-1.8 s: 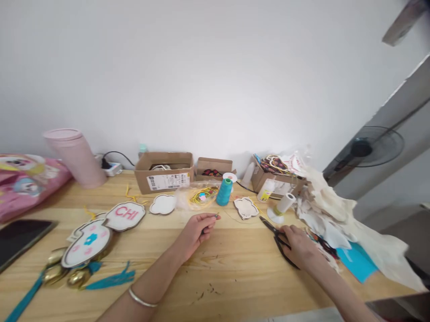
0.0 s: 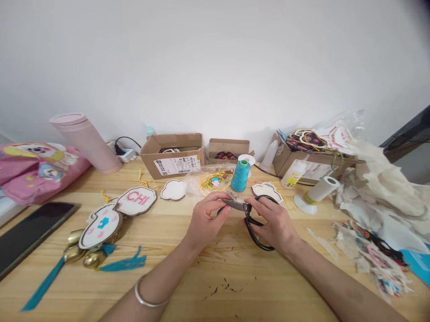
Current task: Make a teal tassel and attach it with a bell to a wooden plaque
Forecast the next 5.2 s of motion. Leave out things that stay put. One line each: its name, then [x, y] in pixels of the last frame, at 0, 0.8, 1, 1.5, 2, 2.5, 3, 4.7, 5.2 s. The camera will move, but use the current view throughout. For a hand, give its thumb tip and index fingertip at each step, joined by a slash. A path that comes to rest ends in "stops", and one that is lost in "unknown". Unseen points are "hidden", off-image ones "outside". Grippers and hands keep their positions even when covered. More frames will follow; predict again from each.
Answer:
black scissors: [251, 219] [267, 207] [268, 217] [262, 228] [258, 231] [255, 227] [256, 227] [301, 234] [301, 234]
teal tassel: [220, 210] [222, 204] [222, 196] [210, 200] [211, 201] [211, 204] [212, 205] [227, 209] [240, 199]
left hand: [229, 207]/[237, 206] [228, 204]/[235, 202] [226, 198]/[229, 198] [221, 194]/[224, 197] [223, 195]/[225, 198] [225, 198]/[228, 201] [227, 199]/[230, 204] [228, 203]/[229, 219] [240, 208]/[250, 219]
right hand: [245, 219]/[244, 202] [255, 206]/[251, 199] [264, 209]/[247, 202] [251, 220]/[240, 228] [242, 227]/[242, 224] [242, 225]/[244, 210] [242, 226]/[247, 220] [233, 197]/[226, 208] [245, 209]/[238, 205]

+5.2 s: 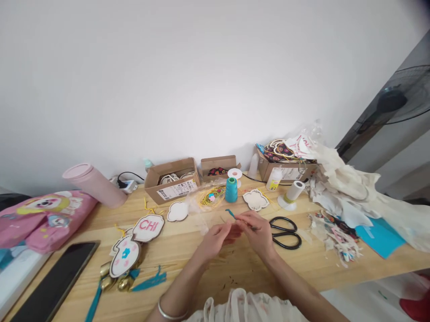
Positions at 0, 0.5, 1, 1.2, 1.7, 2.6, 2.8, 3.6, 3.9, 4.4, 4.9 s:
teal tassel: [232, 215] [227, 225] [221, 228] [221, 232] [218, 246] [229, 241] [225, 240] [231, 240] [232, 237] [233, 231] [235, 227]
left hand: [233, 222]/[242, 228] [225, 224]/[234, 220] [215, 224]/[219, 222] [215, 231]/[216, 229] [207, 236]/[208, 233] [224, 230]/[225, 229] [221, 229]/[219, 234] [220, 241]/[224, 249] [233, 243]/[241, 235] [219, 239]/[220, 222] [219, 233]/[220, 249]
right hand: [237, 222]/[231, 220] [236, 233]/[233, 230] [232, 236]/[230, 234] [236, 239]/[231, 236] [235, 247]/[232, 250] [241, 253]/[238, 256] [238, 242]/[236, 243] [247, 231]/[246, 229] [237, 234]/[237, 229] [244, 225]/[249, 227] [247, 216]/[254, 215]

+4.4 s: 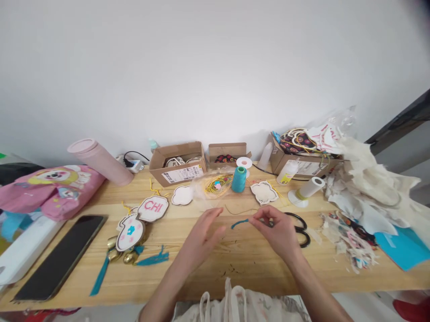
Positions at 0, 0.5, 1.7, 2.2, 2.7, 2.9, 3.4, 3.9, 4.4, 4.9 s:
black scissors: [298, 229] [298, 229] [298, 229] [298, 229] [298, 229] [298, 229] [298, 229] [282, 225] [289, 247] [245, 237]
teal tassel: [239, 223] [240, 218] [233, 228] [238, 209] [237, 215] [236, 216] [234, 218] [230, 211] [222, 211] [219, 214]
left hand: [223, 228]/[225, 211] [223, 222]/[223, 239] [239, 212]/[242, 223] [232, 214]/[235, 208] [240, 218]/[239, 231] [239, 217]/[241, 223] [232, 212]/[239, 225] [230, 212]/[233, 214] [222, 214]/[224, 211] [221, 216]/[224, 219]
right hand: [252, 218]/[257, 221] [256, 209]/[263, 209] [242, 205]/[239, 200] [245, 200]/[245, 204] [241, 207]/[239, 212] [239, 209]/[239, 216] [242, 207]/[241, 213] [268, 216]/[263, 210] [294, 252]/[291, 242] [241, 253]/[239, 225]

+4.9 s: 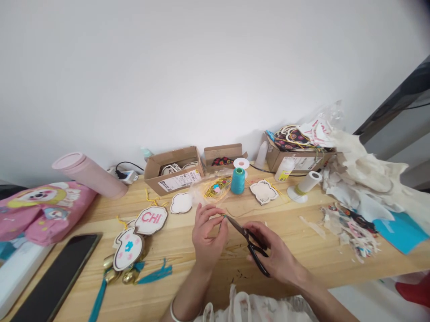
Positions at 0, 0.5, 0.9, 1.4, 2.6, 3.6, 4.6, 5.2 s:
black scissors: [251, 241] [246, 239] [247, 238] [280, 230] [300, 229] [300, 229] [263, 255] [258, 249]
teal tassel: [221, 219] [221, 230] [221, 230] [227, 218] [253, 203] [235, 220] [231, 208] [229, 210]
left hand: [224, 220]/[227, 223] [225, 223]/[230, 224] [225, 222]/[231, 222] [226, 222]/[230, 219] [228, 214]/[236, 217] [238, 214]/[240, 218] [234, 210]/[235, 208] [230, 213]/[233, 210]
right hand: [248, 257]/[243, 228] [239, 245]/[238, 221] [243, 241]/[240, 225] [284, 233]/[275, 220] [262, 198]/[260, 199] [264, 236]/[255, 231] [271, 256]/[242, 253] [261, 240]/[241, 244]

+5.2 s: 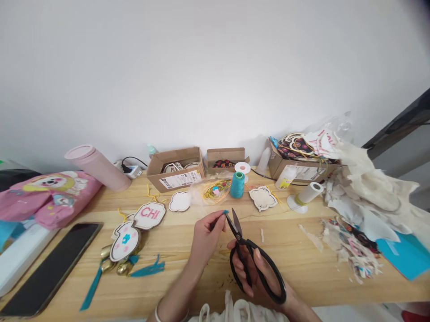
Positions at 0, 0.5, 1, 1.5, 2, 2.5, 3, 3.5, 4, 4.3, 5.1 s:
black scissors: [249, 256] [250, 258] [247, 257] [256, 262] [283, 240] [296, 232] stops
teal tassel: [225, 214] [224, 216] [225, 217] [228, 221] [229, 223] [237, 220] [232, 213] [227, 213] [226, 219] [212, 206] [210, 214]
left hand: [226, 216]/[229, 214] [225, 219]/[229, 213] [225, 222]/[230, 221] [226, 225]/[233, 228] [227, 224]/[232, 213] [237, 225]/[231, 202] [226, 224]/[229, 226] [222, 228]/[227, 228] [222, 226]/[227, 230] [212, 217]/[218, 215] [214, 224]/[217, 220]
right hand: [253, 248]/[233, 248] [255, 248]/[234, 254] [252, 248]/[230, 252] [255, 257]/[241, 260] [277, 239]/[274, 227] [246, 231]/[242, 222] [244, 208]/[238, 202] [246, 208]/[239, 207] [238, 215]/[233, 217] [219, 221]/[215, 214] [215, 227]/[214, 230]

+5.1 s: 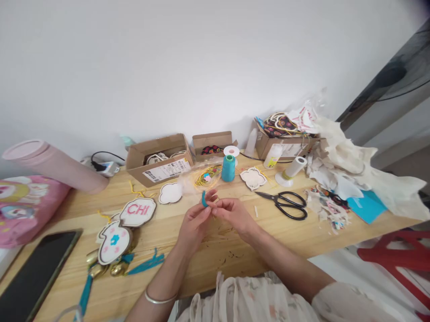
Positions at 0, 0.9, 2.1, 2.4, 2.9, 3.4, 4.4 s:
teal tassel: [204, 199] [214, 202] [220, 207] [215, 218] [227, 207] [215, 220] [221, 208]
left hand: [210, 208]/[212, 204] [218, 210]/[224, 209] [224, 214]/[225, 215] [214, 206]/[214, 206] [223, 215]/[230, 226] [216, 208]/[218, 206] [224, 215]/[222, 218]
right hand: [212, 211]/[210, 215] [220, 209]/[219, 216] [222, 219]/[223, 223] [221, 234]/[223, 239] [226, 219]/[227, 224] [222, 237]/[222, 241] [223, 225]/[225, 229]

